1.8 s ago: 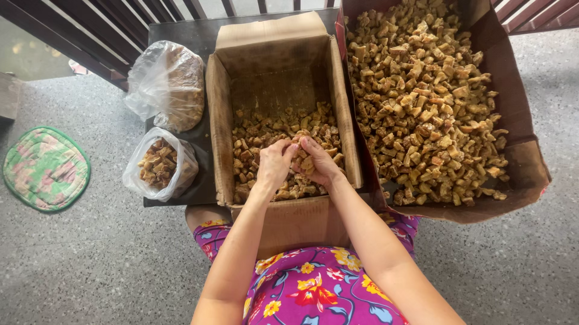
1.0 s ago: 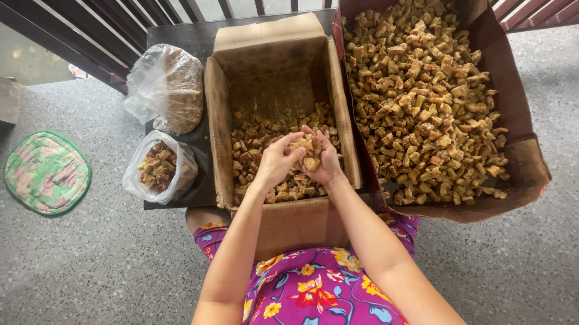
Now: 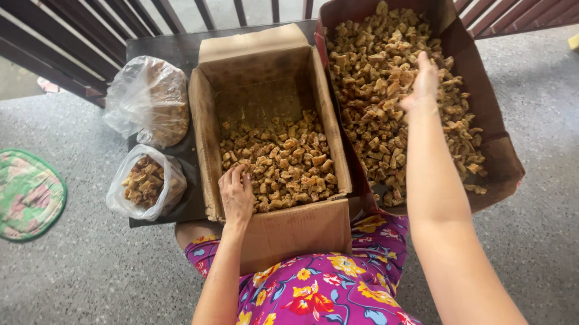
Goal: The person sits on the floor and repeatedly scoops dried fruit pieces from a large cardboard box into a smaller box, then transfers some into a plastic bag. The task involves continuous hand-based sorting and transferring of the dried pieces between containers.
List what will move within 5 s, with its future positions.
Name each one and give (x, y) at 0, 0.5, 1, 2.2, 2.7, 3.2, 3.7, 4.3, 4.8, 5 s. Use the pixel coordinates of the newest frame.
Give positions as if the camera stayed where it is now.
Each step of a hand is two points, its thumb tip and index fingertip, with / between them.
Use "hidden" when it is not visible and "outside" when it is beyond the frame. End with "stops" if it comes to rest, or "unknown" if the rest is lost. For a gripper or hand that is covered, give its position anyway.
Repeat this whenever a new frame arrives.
handful of dried fruit pieces: hidden hidden hidden (291, 166) (295, 164) (299, 172) (289, 175) (297, 167) (304, 159) (305, 158)
left hand: (247, 177)/(241, 167) (266, 157)/(249, 139) (267, 190)/(265, 173) (281, 148)/(282, 137) (297, 179)/(295, 169) (289, 164)/(290, 160) (276, 155)/(276, 153) (284, 162)/(287, 153) (301, 203)/(294, 175) (284, 197)/(278, 174)
right hand: (423, 56)/(429, 68) (307, 140)/(301, 125) (283, 189)/(276, 175) (300, 150)/(281, 152) (307, 145)/(286, 143) (305, 145)/(282, 148) (287, 156)/(279, 158) (304, 147)/(287, 148) (318, 145)/(307, 136) (322, 141)/(306, 136)

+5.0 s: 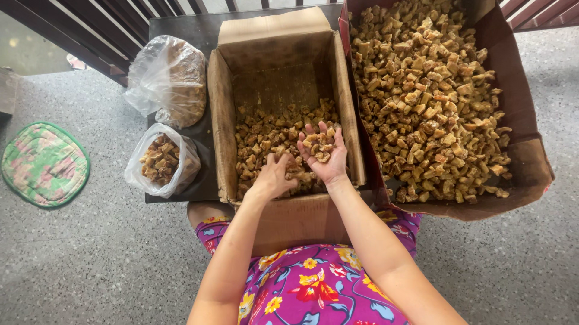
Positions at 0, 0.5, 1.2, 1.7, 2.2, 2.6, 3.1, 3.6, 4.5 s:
handful of dried fruit pieces: (319, 145) (311, 155) (321, 149) (323, 148) (301, 162) (299, 164) (300, 159) (315, 151) (314, 151)
left hand: (295, 184)/(290, 160) (301, 149)/(307, 140) (298, 169)/(301, 166) (308, 181)/(310, 179) (278, 147)/(283, 143) (291, 152)/(290, 144) (277, 142)/(282, 137) (299, 183)/(290, 154) (300, 169)/(300, 140)
right hand: (338, 129)/(322, 123) (319, 134)/(301, 128) (334, 129)/(321, 133) (338, 130)/(326, 132) (301, 143)/(292, 147) (297, 146)/(290, 147) (303, 143)/(292, 140) (326, 133)/(312, 128) (335, 128)/(313, 127)

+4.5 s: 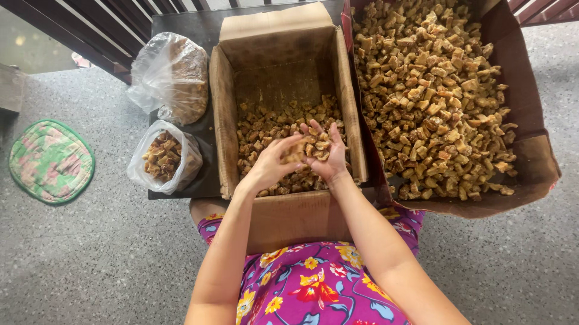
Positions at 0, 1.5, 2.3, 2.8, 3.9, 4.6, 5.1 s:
handful of dried fruit pieces: hidden (268, 146) (277, 156) (285, 157) (286, 162) (305, 161) (328, 153)
left hand: (299, 165)/(299, 137) (261, 151)/(264, 135) (265, 154)/(272, 145) (279, 161)/(282, 151) (281, 164)/(283, 154) (294, 165)/(296, 152) (292, 153)/(278, 129)
right hand: (335, 124)/(313, 123) (337, 124)/(318, 116) (362, 82)/(353, 81) (290, 158)/(284, 154) (292, 164)/(287, 158) (314, 143)/(300, 148) (335, 133)/(323, 135)

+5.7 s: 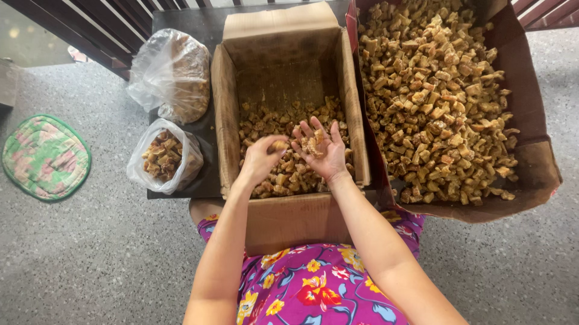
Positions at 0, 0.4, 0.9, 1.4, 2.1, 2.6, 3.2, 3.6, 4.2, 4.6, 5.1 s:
handful of dried fruit pieces: (314, 144) (312, 144) (311, 143) (320, 142) (315, 146) (312, 145) (314, 148) (311, 147) (330, 145) (475, 116) hidden
left hand: (284, 154)/(287, 142) (272, 138)/(285, 120) (293, 195)/(277, 165) (288, 189)/(281, 167) (300, 145)/(310, 124) (296, 130)/(298, 127) (293, 130)/(298, 127) (304, 134)/(304, 129) (271, 155)/(270, 150) (287, 163)/(272, 142) (297, 182)/(288, 157)
right hand: (336, 123)/(315, 120) (335, 124)/(312, 122) (319, 132)/(313, 122) (329, 125)/(321, 121) (333, 123)/(308, 122) (330, 124)/(303, 121) (327, 126)/(306, 125) (333, 124)/(302, 126) (345, 122)/(334, 129) (499, 83)/(506, 80) (331, 122)/(330, 113)

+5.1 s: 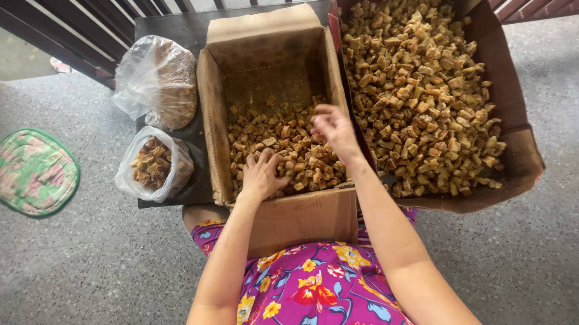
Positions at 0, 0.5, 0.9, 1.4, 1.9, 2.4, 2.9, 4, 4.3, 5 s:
handful of dried fruit pieces: hidden hidden (288, 148) (284, 152) (284, 152) (275, 153) (277, 157) (299, 150) stops
left hand: (286, 182)/(276, 157) (277, 177)/(264, 161) (267, 157)/(268, 152) (270, 149)/(275, 152) (281, 153)/(272, 141) (267, 146)/(271, 145) (271, 152)/(276, 153) (305, 142)/(295, 127) (291, 130)/(297, 124) (275, 119)/(282, 108)
right hand: (315, 120)/(314, 111) (300, 169)/(296, 159) (298, 139)/(283, 133) (298, 142)/(287, 137) (292, 140)/(287, 142) (286, 149)/(275, 145) (281, 153)/(273, 145) (314, 130)/(287, 132) (314, 128)/(289, 131) (312, 129)/(284, 132)

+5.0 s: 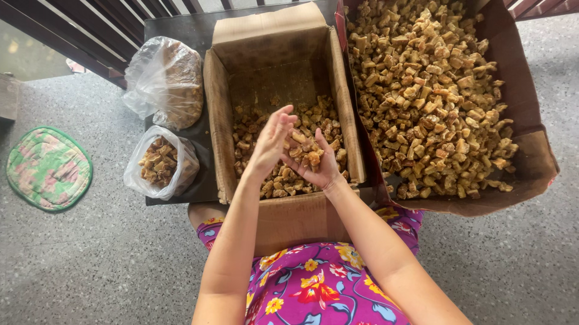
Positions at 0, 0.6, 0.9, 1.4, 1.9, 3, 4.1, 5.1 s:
handful of dried fruit pieces: (306, 149) (317, 146) (312, 145) (308, 147) (309, 147) hidden hidden hidden
left hand: (282, 118)/(289, 107) (295, 177)/(294, 161) (247, 147)/(263, 148) (284, 139)/(288, 120) (281, 139)/(285, 116) (275, 167)/(257, 153) (273, 188)/(266, 166) (284, 129)/(285, 115)
right hand: (320, 128)/(291, 131) (329, 129)/(315, 124) (328, 126)/(307, 122) (324, 126)/(303, 123) (329, 125)/(302, 122) (386, 71)/(376, 70) (316, 132)/(310, 131) (327, 126)/(296, 126)

